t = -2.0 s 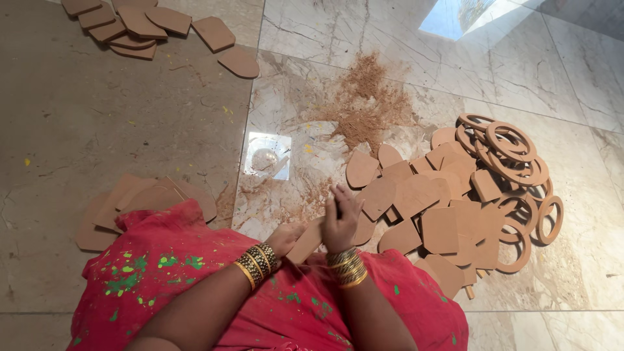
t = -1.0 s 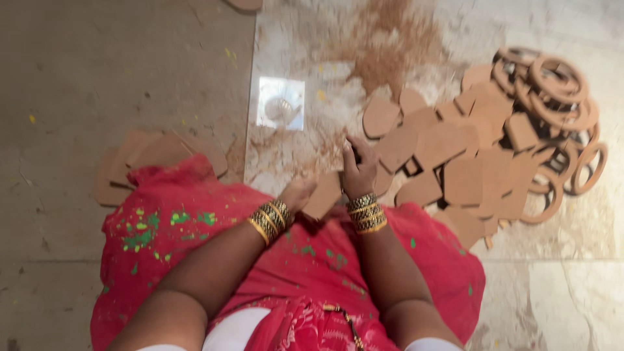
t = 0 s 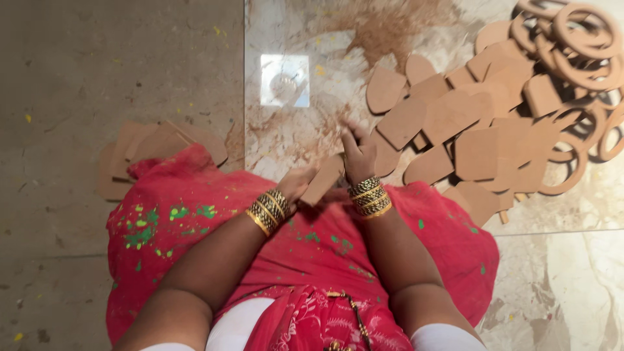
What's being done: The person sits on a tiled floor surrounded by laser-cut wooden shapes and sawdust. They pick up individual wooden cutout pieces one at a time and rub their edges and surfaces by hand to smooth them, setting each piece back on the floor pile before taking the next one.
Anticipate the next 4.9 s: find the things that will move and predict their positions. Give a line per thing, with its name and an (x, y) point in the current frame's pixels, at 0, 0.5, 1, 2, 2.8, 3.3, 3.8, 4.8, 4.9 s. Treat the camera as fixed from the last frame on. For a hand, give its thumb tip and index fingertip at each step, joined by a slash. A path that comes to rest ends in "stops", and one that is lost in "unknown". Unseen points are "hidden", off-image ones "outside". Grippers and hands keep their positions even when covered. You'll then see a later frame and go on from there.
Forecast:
arch-shaped wooden cutout: (324, 180) (322, 164) (319, 152) (313, 172) (318, 177) (319, 169) (320, 167) (345, 165) (332, 161)
small dark sandpaper piece: (353, 138) hidden hidden hidden hidden hidden hidden (363, 148) (360, 155)
left hand: (316, 165)/(331, 163) (319, 163)/(335, 162) (299, 129)/(331, 139) (316, 144)/(328, 150) (319, 142)/(328, 151) (321, 141)/(321, 158) (318, 137)/(319, 150) (347, 166)/(352, 146) (333, 160)/(336, 138)
right hand: (343, 132)/(340, 118) (344, 114)/(342, 103) (330, 126)/(329, 113) (320, 132)/(321, 113) (326, 135)/(323, 121) (324, 143)/(319, 130) (329, 143)/(329, 130) (361, 127)/(354, 122) (352, 128)/(349, 121)

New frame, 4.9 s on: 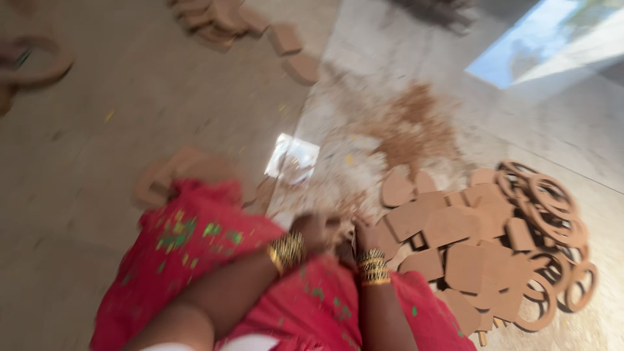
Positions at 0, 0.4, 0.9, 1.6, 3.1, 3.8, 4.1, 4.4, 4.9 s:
arch-shaped wooden cutout: (334, 234) (241, 167) (255, 166) stops
arch-shaped wooden cutout: (405, 220) (405, 220) (405, 220) (405, 220) (322, 239) (309, 252) (311, 263) (314, 266) (315, 266)
small dark sandpaper piece: (353, 242) (343, 247) (363, 236) (363, 240) (342, 243) (316, 248) (336, 238) (339, 231) (340, 231)
left hand: (332, 235)/(340, 217) (272, 177)/(259, 159) (281, 214)/(275, 207) (278, 195)/(266, 191) (322, 216)/(328, 228) (326, 228)/(336, 233) (328, 230)/(338, 232) (332, 233)/(342, 238) (326, 233)/(337, 238)
right hand: (353, 216)/(351, 209) (346, 224)/(349, 215) (365, 215)/(359, 211) (376, 226)/(374, 215) (326, 240)/(357, 219) (298, 245)/(321, 226) (319, 233)/(332, 225) (323, 226)/(337, 217) (325, 225)/(336, 220)

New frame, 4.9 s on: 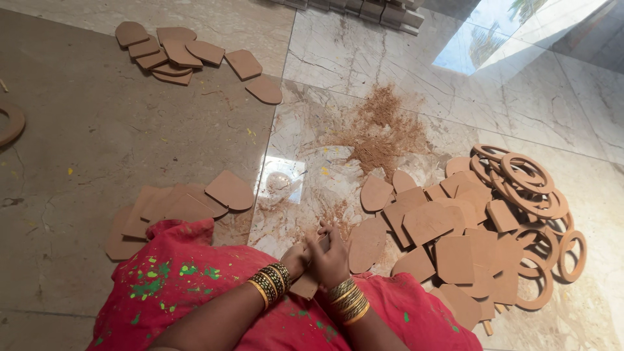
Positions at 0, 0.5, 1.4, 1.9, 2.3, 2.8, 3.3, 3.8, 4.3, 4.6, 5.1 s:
small dark sandpaper piece: (324, 242) (325, 239) (296, 267) (295, 267) (308, 257) (324, 243) (330, 238) (326, 238) (330, 234) (290, 271) (297, 266)
left hand: (313, 246)/(324, 250) (319, 241)/(327, 245) (309, 246)/(324, 254) (309, 247)/(323, 256) (310, 244)/(324, 252) (314, 245)/(323, 253) (319, 246)/(330, 248) (315, 253)/(323, 255) (314, 250)/(318, 254) (311, 249)/(322, 258) (300, 245)/(316, 248)
right hand: (307, 238)/(319, 231) (309, 234)/(322, 224) (281, 267)/(295, 251) (278, 266)/(295, 255) (286, 259)/(303, 250) (303, 243)/(317, 240) (314, 234)/(326, 233) (312, 230)/(317, 231) (315, 227)/(318, 228) (281, 261)/(286, 254) (288, 263)/(291, 254)

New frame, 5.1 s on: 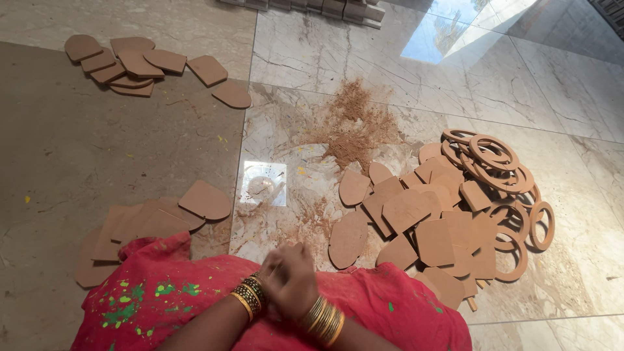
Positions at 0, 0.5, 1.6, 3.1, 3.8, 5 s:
arch-shaped wooden cutout: hidden hidden hidden (295, 287) (303, 271) (293, 269)
small dark sandpaper piece: (281, 273) (279, 273) hidden (307, 243) (325, 231) (313, 238)
left hand: (284, 249)/(301, 251) (297, 257)/(306, 254) (293, 257)/(307, 260) (304, 257)/(309, 260) (310, 279)/(310, 256) (296, 277)/(299, 267)
right hand: (271, 271)/(274, 261) (271, 269)/(273, 265) (268, 268)/(271, 263) (308, 226)/(302, 226) (315, 227)/(318, 222) (303, 234)/(304, 229)

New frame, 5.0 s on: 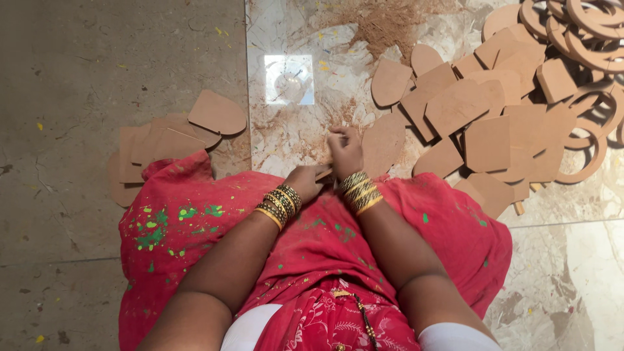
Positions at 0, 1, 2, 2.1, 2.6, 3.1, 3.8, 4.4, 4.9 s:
small dark sandpaper piece: (343, 140) (316, 146) (336, 133) (346, 132) (336, 136) (316, 151) (345, 129) (326, 139) (322, 139)
right hand: (331, 138)/(333, 131) (312, 146)/(313, 141) (325, 136)/(326, 134) (331, 127)/(332, 132) (327, 137)/(326, 136) (308, 152)/(308, 149) (331, 129)/(333, 129) (320, 138)/(321, 135) (321, 136)/(321, 133)

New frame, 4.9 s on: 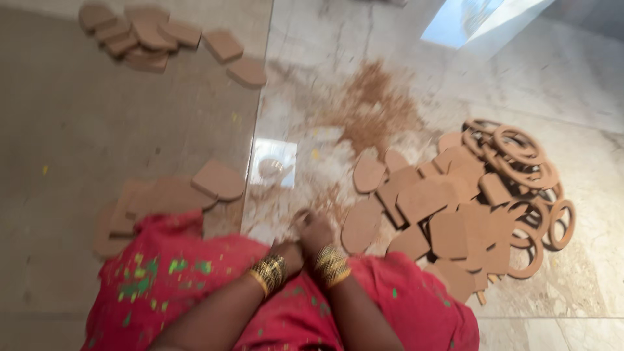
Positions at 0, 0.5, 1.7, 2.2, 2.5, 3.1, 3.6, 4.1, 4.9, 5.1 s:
arch-shaped wooden cutout: hidden (308, 249) (313, 246) (317, 242) (319, 239) (317, 239) (311, 243) (304, 243) (184, 186) (179, 190)
small dark sandpaper piece: (306, 219) (327, 215) (335, 222) (319, 211) (335, 225) (341, 211) (329, 218) (319, 219) (356, 238) (355, 234)
left hand: (308, 256)/(311, 248) (305, 261)/(311, 247) (303, 253)/(306, 244) (312, 248)/(311, 242) (313, 245)/(319, 238) (310, 247)/(312, 239) (304, 255)/(312, 242) (309, 253)/(310, 243) (222, 181)/(184, 185) (217, 176)/(178, 185)
right hand: (305, 217)/(306, 213) (317, 213)/(317, 219) (329, 206)/(327, 208) (312, 206)/(315, 203) (340, 201)/(334, 211) (329, 205)/(329, 208) (322, 212)/(326, 209) (318, 214)/(319, 210) (363, 212)/(377, 209) (358, 219)/(383, 214)

